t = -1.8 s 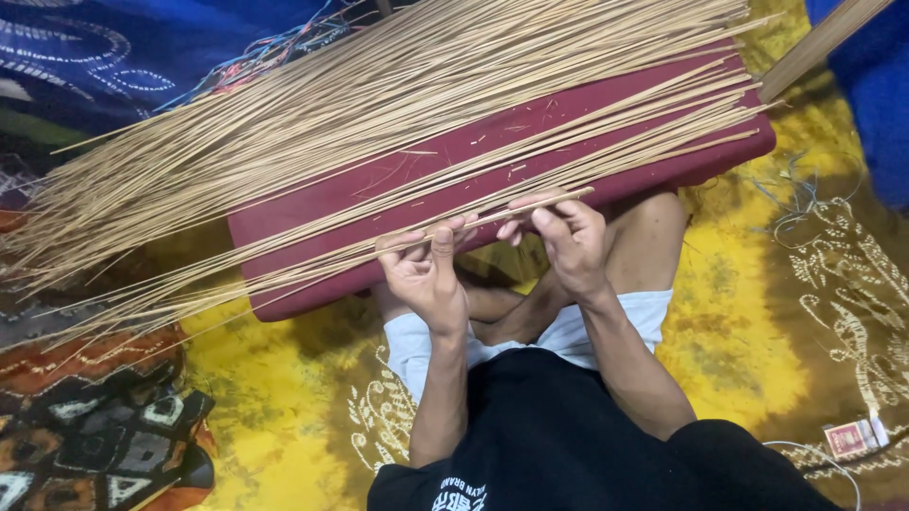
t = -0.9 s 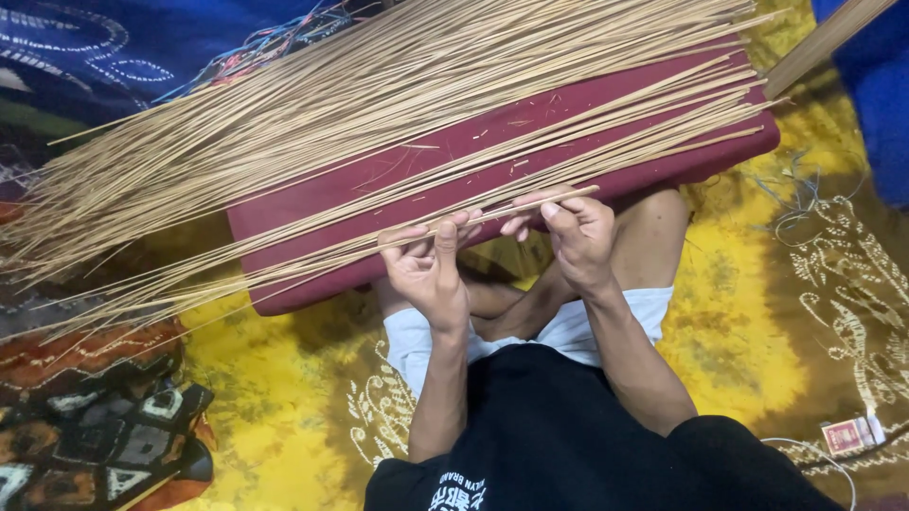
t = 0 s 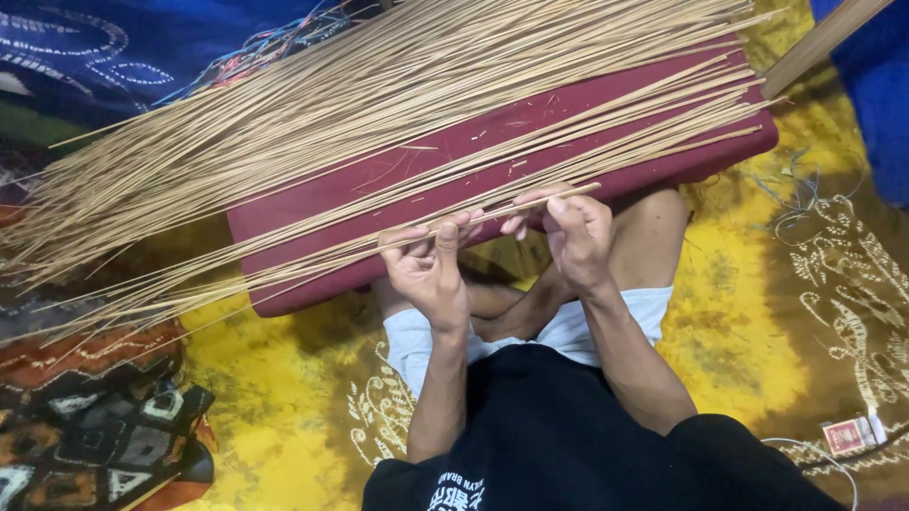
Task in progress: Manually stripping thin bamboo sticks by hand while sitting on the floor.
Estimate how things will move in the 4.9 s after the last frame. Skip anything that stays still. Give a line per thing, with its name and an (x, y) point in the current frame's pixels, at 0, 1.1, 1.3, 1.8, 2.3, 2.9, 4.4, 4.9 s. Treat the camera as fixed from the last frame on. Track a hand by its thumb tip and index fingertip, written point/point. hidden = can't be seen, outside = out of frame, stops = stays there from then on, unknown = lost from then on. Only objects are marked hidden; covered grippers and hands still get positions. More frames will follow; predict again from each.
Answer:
left hand: (451, 221)/(428, 229) (447, 219)/(426, 231) (448, 220)/(427, 230) (441, 215)/(420, 228) (431, 217)/(420, 223) (416, 223)/(428, 226) (407, 222)/(419, 225) (418, 223)/(432, 227)
right hand: (560, 198)/(520, 200) (571, 187)/(517, 195) (523, 208)/(509, 198) (537, 197)/(515, 184) (505, 188)/(507, 195) (506, 202)/(503, 221) (501, 209)/(496, 189) (557, 173)/(509, 200)

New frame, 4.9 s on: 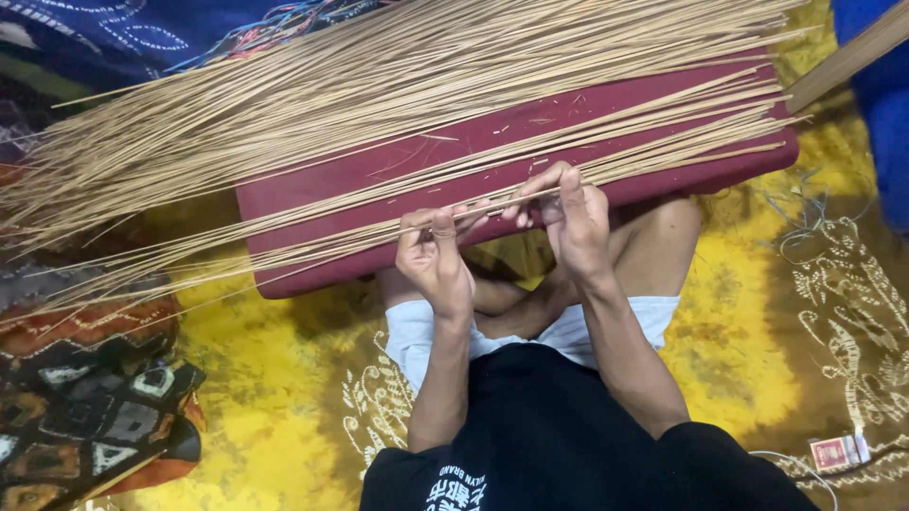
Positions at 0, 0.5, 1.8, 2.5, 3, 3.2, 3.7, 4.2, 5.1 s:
left hand: (433, 209)/(446, 215) (437, 211)/(449, 216) (465, 202)/(441, 214) (470, 206)/(447, 221) (467, 206)/(441, 218) (466, 206)/(440, 217) (456, 206)/(432, 215) stops
right hand: (578, 169)/(526, 193) (571, 176)/(529, 197) (516, 203)/(522, 193) (601, 185)/(532, 188) (534, 200)/(530, 204) (542, 202)/(540, 205) (590, 179)/(584, 188) (545, 191)/(539, 155) (539, 191)/(527, 199)

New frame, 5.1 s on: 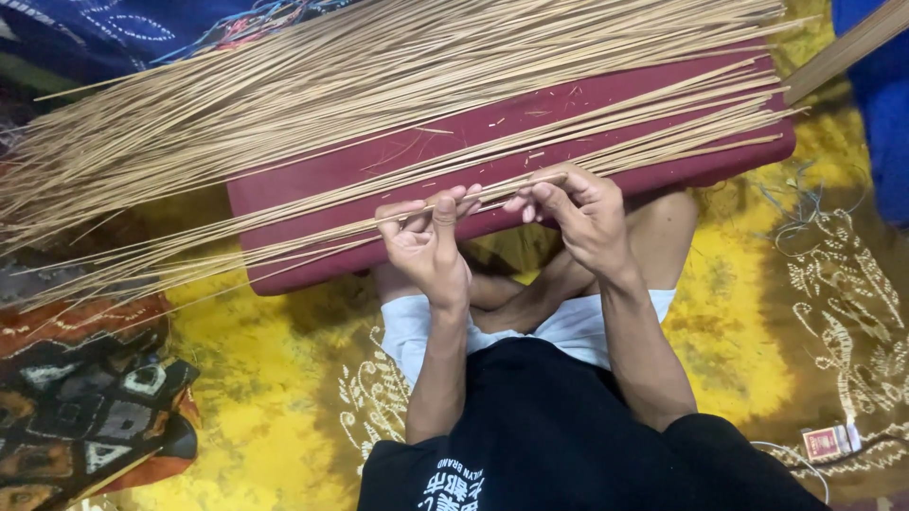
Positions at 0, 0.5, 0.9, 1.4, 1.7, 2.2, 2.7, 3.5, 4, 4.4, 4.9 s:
left hand: (443, 195)/(421, 207) (441, 195)/(419, 207) (442, 195)/(418, 207) (442, 193)/(418, 206) (456, 198)/(431, 210) (449, 200)/(426, 213) (449, 199)/(425, 211) (461, 200)/(436, 212) (459, 197)/(436, 210) (456, 196)/(430, 209) (441, 197)/(419, 207)
right hand: (531, 184)/(518, 192) (544, 182)/(524, 195) (558, 171)/(541, 182) (556, 182)/(535, 178) (568, 182)/(553, 176) (550, 183)/(545, 179) (557, 186)/(541, 176) (545, 177)/(518, 206) (552, 177)/(507, 193) (580, 182)/(525, 181) (546, 191)/(528, 175)

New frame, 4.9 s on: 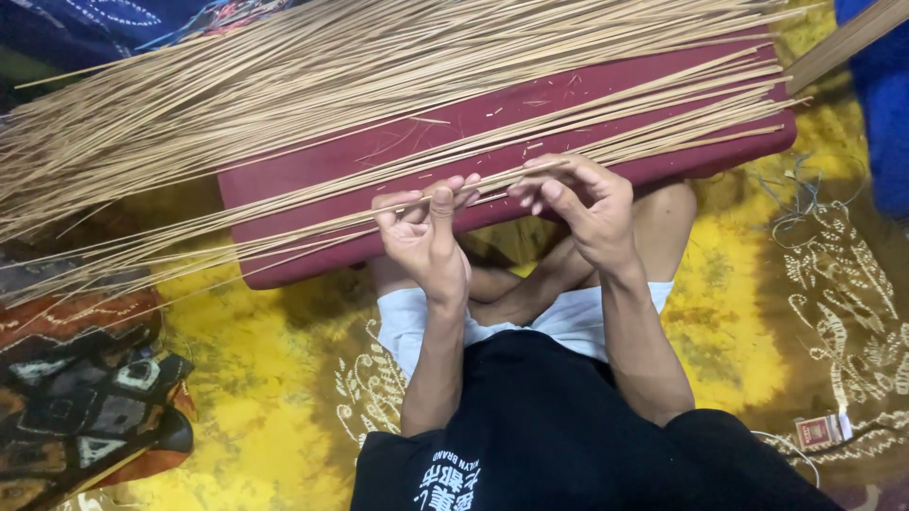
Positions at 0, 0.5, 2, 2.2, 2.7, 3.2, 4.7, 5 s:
thin bamboo stick: (376, 213) (392, 215) (398, 214) (398, 214) (400, 211) (398, 205) (403, 215) (400, 215)
left hand: (439, 186)/(416, 197) (464, 187)/(440, 201) (440, 192)/(446, 189) (437, 192)/(445, 187) (434, 191)/(447, 189) (431, 185)/(448, 182) (448, 193)/(463, 207) (440, 193)/(456, 208)
right hand: (546, 181)/(528, 164) (510, 180)/(502, 181) (524, 169)/(519, 177) (511, 181)/(507, 185) (490, 238)/(490, 247) (524, 179)/(516, 198) (533, 173)/(521, 185) (531, 192)/(523, 168)

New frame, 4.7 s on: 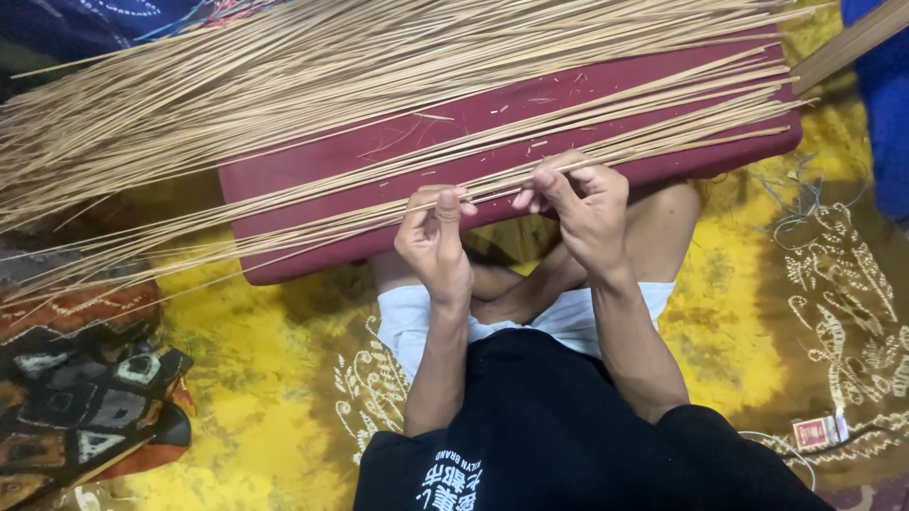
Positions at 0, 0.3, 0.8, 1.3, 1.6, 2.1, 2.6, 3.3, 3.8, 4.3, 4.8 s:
right hand: (539, 171)/(526, 183) (536, 190)/(529, 166) (534, 190)/(544, 174) (533, 191)/(536, 173) (556, 184)/(540, 178) (554, 189)/(531, 184) (538, 183)/(515, 185) (526, 187)/(517, 185) (497, 205)/(500, 189) (505, 208)/(508, 189) (539, 183)/(527, 197)

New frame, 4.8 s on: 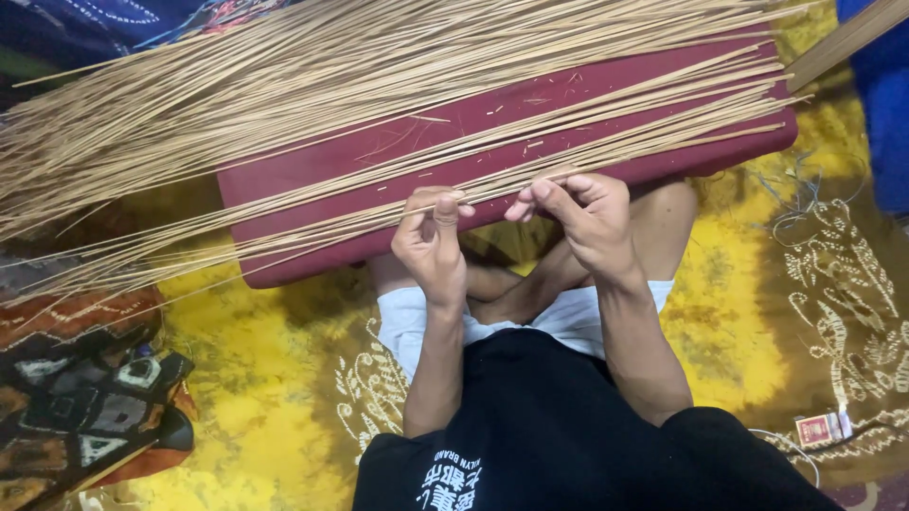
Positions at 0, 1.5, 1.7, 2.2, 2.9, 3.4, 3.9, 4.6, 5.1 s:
thin bamboo stick: (405, 213) (401, 212) (399, 209) (391, 206) (385, 205) (392, 205) stops
left hand: (452, 193)/(465, 208) (446, 189)/(464, 209) (439, 189)/(456, 207) (440, 188)/(432, 194) (435, 184)/(425, 192) (449, 182)/(438, 189) (445, 182)/(434, 186) (453, 183)/(439, 190) (450, 184)/(436, 193)
right hand: (534, 183)/(522, 196) (498, 210)/(502, 175) (504, 202)/(510, 157) (536, 184)/(531, 174) (548, 181)/(543, 174) (579, 151)/(559, 173) (524, 183)/(519, 202) (583, 152)/(588, 156) (570, 164)/(577, 169)

